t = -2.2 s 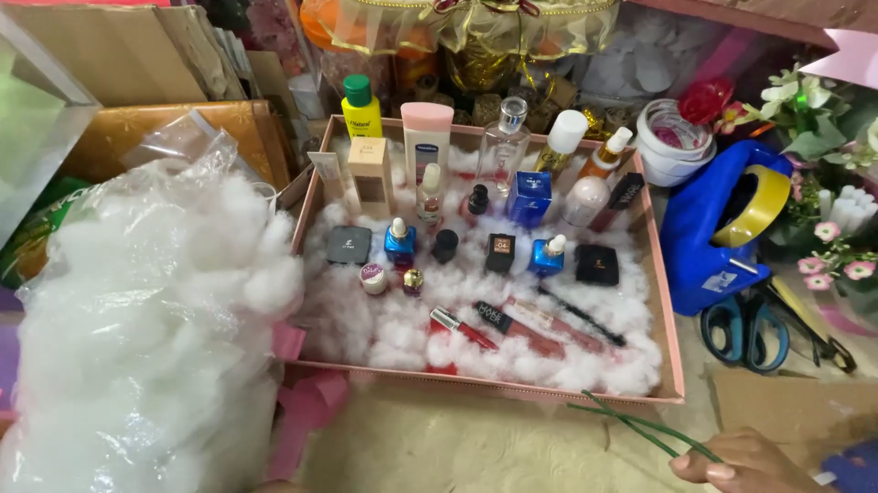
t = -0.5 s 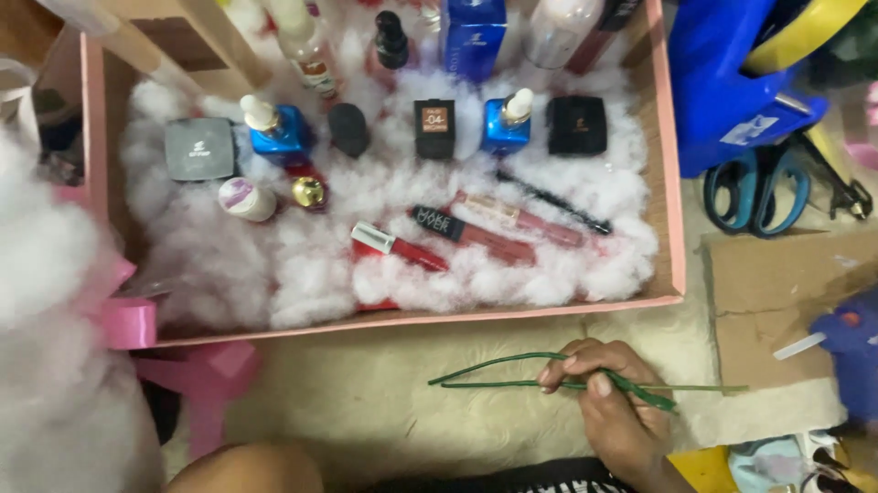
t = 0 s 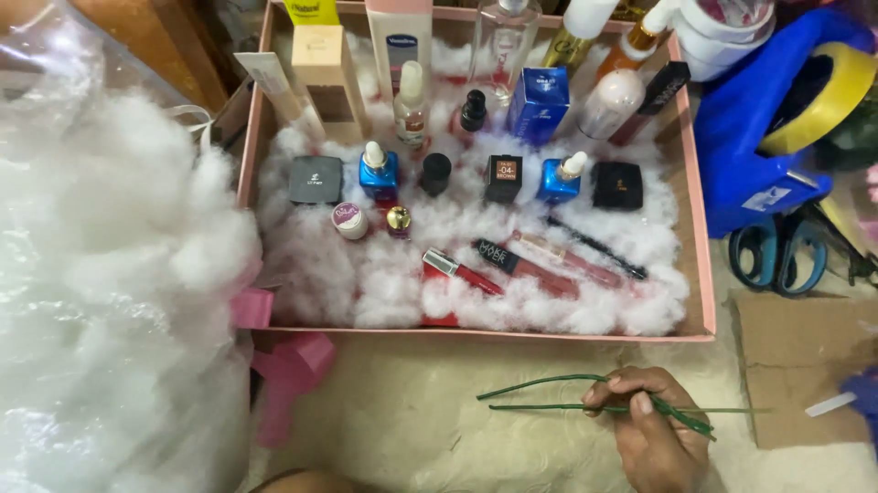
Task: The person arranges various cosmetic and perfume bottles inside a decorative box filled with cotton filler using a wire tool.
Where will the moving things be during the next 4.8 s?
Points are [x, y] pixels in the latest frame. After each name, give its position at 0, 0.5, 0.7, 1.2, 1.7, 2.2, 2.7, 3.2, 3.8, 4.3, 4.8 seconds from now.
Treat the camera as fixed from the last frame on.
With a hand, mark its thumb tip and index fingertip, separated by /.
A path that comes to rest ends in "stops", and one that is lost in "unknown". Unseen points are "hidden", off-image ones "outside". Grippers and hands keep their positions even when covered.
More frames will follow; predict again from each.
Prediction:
clear plastic bag of cotton filler: [117, 294] [117, 294] [117, 294] [117, 294] [117, 294] [117, 294] [117, 294] [117, 294] [117, 294] [135, 248] [214, 248]
green wire stem with thick end: [597, 379] [645, 380] [666, 398] [643, 418] [690, 413] [669, 366] [671, 362] [702, 439] [569, 414] [562, 409] [553, 418]
green wire stem with thin olive tail: [617, 408] [659, 411] [686, 428] [662, 450] [706, 436] [661, 384] [657, 389] hidden hidden hidden hidden
right hand: [639, 401]/[620, 387] [692, 399]/[673, 388] [715, 411]/[690, 404] [691, 434]/[666, 429] [709, 413]/[665, 419] [671, 349]/[633, 372] [680, 340]/[650, 374] [675, 439]/[672, 453] [572, 429]/[571, 415] [572, 428]/[568, 408] [566, 436]/[565, 417]

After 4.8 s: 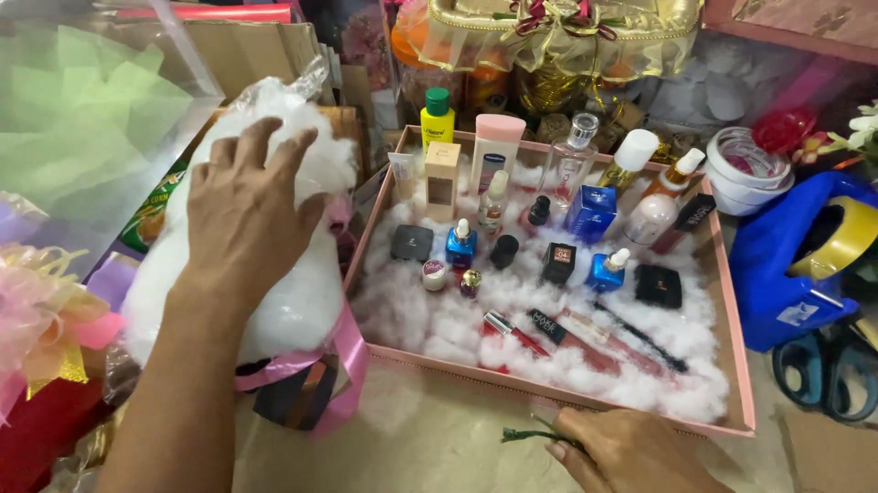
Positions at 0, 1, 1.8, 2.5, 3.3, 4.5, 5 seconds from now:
green wire stem with thick end: [549, 435] [528, 213] [593, 219] [606, 237] [545, 187] [518, 174] [546, 203]
green wire stem with thin olive tail: hidden [738, 354] [655, 268] [642, 269] [666, 261] [705, 290] [587, 307]
left hand: [315, 203]/[304, 134] [543, 241]/[552, 222] [589, 238]/[592, 232] [595, 245]/[600, 252] [542, 202]/[540, 200] [517, 190]/[517, 184] [532, 224]/[542, 215]
right hand: [561, 453]/[561, 436] [766, 347]/[722, 313] [639, 262]/[630, 260] [627, 265]/[616, 266] [647, 256]/[628, 247] [675, 277]/[655, 274] [577, 307]/[564, 299]

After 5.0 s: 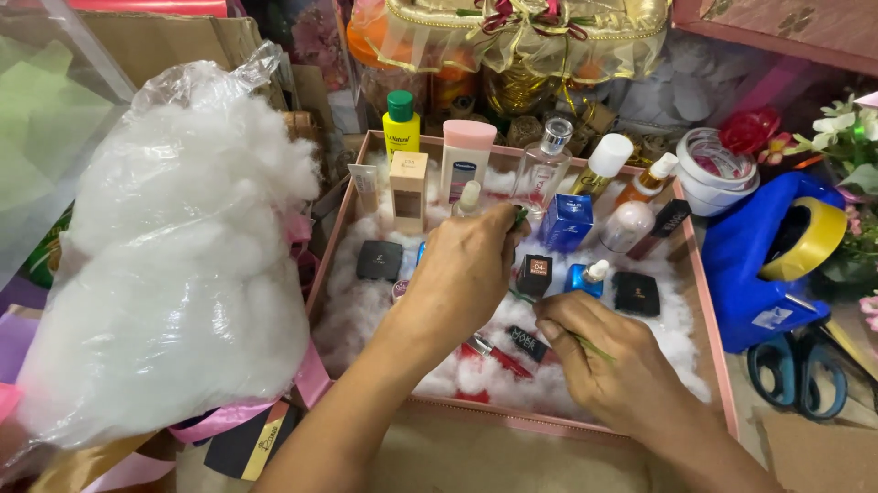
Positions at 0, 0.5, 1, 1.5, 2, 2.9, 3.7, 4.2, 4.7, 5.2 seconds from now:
green wire stem with thick end: [519, 219] [490, 202] [468, 197] [455, 191] [430, 240] [451, 241] [452, 250] [451, 234] [443, 239] [489, 269]
green wire stem with thin olive tail: [565, 329] [640, 335] [583, 343] [578, 368] [561, 366] [521, 350] [531, 347] [530, 352] [535, 342] [546, 345]
left hand: [505, 241]/[515, 232] [487, 216]/[482, 210] [460, 219]/[454, 218] [448, 220]/[437, 222] [416, 275]/[404, 277] [430, 272]/[426, 264] [432, 275]/[429, 273] [430, 265]/[433, 251] [432, 270]/[421, 271] [465, 290]/[458, 291]
right hand: [554, 329]/[541, 321] [618, 327]/[595, 328] [571, 342]/[553, 345] [564, 365]/[545, 373] [545, 365]/[527, 369] [511, 353]/[495, 356] [525, 348]/[508, 349] [522, 351]/[509, 352] [527, 344]/[506, 337] [529, 340]/[510, 336]

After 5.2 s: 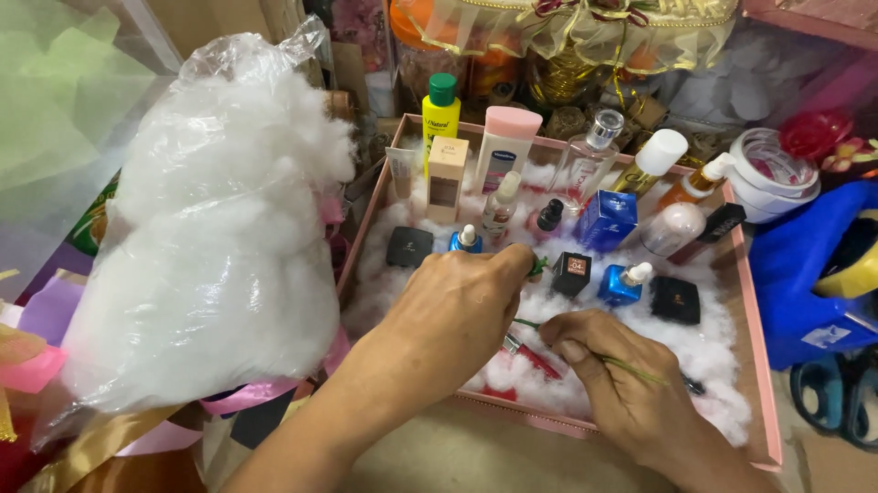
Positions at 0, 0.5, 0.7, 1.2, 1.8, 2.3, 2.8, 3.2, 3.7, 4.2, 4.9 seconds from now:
green wire stem with thick end: [535, 267] [523, 267] [516, 268] [498, 260] [463, 258] [473, 266] [474, 263] [472, 262] [467, 263] [461, 263] [483, 280]
green wire stem with thin olive tail: [587, 351] [584, 341] [584, 335] [600, 337] [618, 330] [518, 235] [524, 235] [516, 235] [503, 238] [504, 246] [509, 270]
left hand: [508, 288]/[501, 289] [490, 289]/[496, 283] [487, 289]/[487, 286] [479, 288]/[475, 282] [437, 294]/[431, 290] [440, 297]/[445, 290] [441, 297]/[441, 294] [441, 296]/[438, 293] [438, 303]/[436, 295] [431, 303]/[428, 297] [453, 319]/[471, 288]
right hand: [570, 344]/[548, 338] [573, 337]/[555, 333] [577, 333]/[561, 330] [592, 333]/[571, 331] [602, 335]/[583, 320] [500, 246]/[491, 255] [511, 242]/[504, 250] [504, 244]/[500, 250] [493, 250]/[487, 253] [488, 258]/[481, 256] [494, 291]/[484, 298]

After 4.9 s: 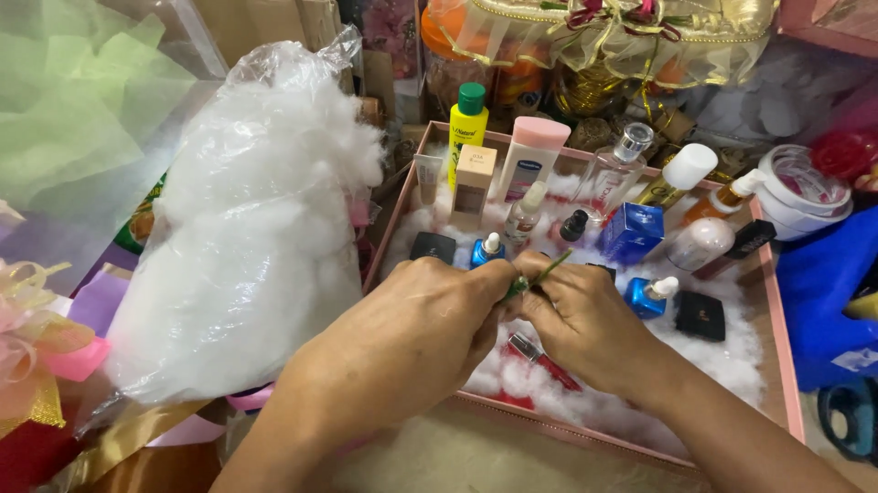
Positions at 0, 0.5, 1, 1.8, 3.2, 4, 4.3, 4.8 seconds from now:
green wire stem with thick end: [516, 288] [519, 289] [490, 281] [459, 280] [423, 274] [381, 191] [406, 209] [407, 210]
green wire stem with thin olive tail: [538, 279] [550, 286] [554, 306] [531, 299] [546, 299] [511, 298] [473, 222] [441, 207]
left hand: [485, 325]/[504, 295] [501, 317]/[486, 316] [460, 314]/[462, 306] [451, 296]/[431, 296] [414, 283]/[398, 282] [372, 230]/[364, 219] [385, 238]/[381, 236] [385, 240]/[380, 240]
right hand: [523, 299]/[512, 306] [536, 297]/[524, 306] [546, 309]/[542, 320] [521, 299]/[511, 312] [531, 303]/[512, 301] [505, 300]/[481, 304] [461, 230]/[451, 230] [436, 208]/[430, 213]

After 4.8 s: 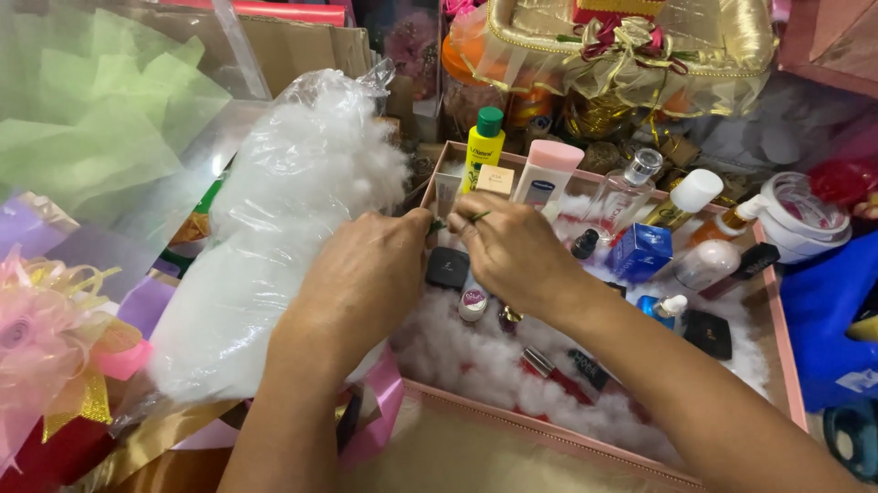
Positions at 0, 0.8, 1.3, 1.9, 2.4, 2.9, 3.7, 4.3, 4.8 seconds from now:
green wire stem with thick end: [434, 226] [432, 221] [355, 344] hidden hidden [587, 481] [609, 465] [572, 419] [580, 421]
green wire stem with thin olive tail: [466, 223] [699, 235] outside hidden hidden hidden hidden [602, 472] [600, 445]
left hand: [413, 254]/[408, 254] [420, 251]/[406, 252] [307, 377]/[322, 360] outside unknown
right hand: [462, 225]/[455, 229] [673, 242]/[632, 235] outside outside outside outside/[609, 469] outside [615, 460]/[614, 475] [604, 472]/[596, 438]

